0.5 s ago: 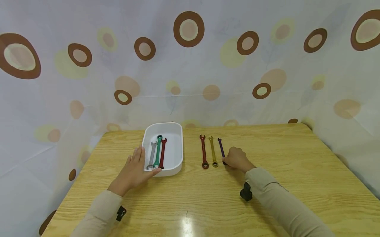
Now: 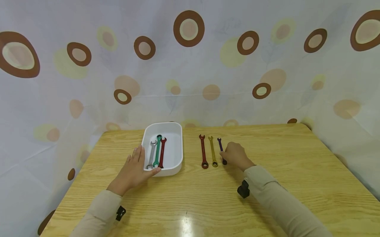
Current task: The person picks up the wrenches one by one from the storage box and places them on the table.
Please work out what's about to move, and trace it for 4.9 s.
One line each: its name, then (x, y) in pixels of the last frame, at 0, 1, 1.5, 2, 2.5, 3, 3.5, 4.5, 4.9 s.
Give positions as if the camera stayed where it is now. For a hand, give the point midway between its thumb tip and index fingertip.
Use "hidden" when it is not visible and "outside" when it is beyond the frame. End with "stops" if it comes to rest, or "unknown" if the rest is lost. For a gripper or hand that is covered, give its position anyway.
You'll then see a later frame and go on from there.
right hand: (227, 154) (176, 143) (167, 156) (167, 158) stops

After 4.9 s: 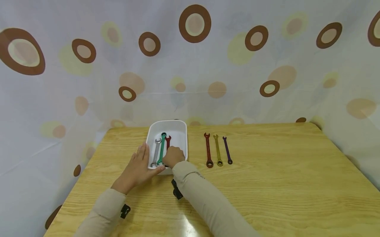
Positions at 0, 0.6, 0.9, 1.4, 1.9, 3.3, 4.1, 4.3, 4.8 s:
red wrench: (167, 150) (167, 151) (167, 150) (168, 150) (166, 148) (207, 137) (237, 148) stops
right hand: (172, 158) (171, 159) (171, 159) (173, 157) (173, 156) (212, 143) (241, 154) stops

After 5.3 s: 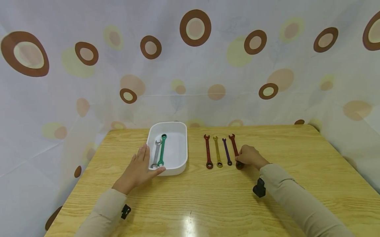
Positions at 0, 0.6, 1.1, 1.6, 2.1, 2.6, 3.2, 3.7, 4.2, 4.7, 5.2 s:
right hand: (241, 158) (241, 158) (241, 158) (240, 155) (209, 140) (173, 147) (168, 159) (170, 160) stops

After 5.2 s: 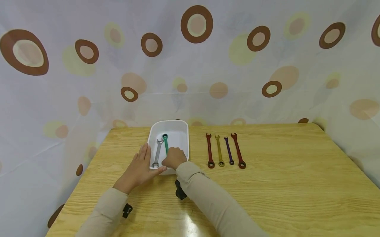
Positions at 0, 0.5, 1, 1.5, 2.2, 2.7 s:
green wrench: (167, 150) (167, 151) (166, 150) (166, 149) (165, 140) (192, 132)
right hand: (173, 161) (173, 161) (174, 156) (175, 156) (173, 149) (201, 141)

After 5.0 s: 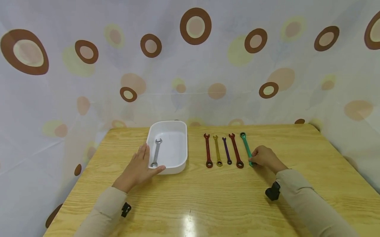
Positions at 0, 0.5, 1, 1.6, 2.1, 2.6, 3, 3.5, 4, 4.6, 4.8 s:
right hand: (253, 159) (253, 159) (253, 159) (223, 141) (177, 150) (165, 161) (163, 163) (165, 161) stops

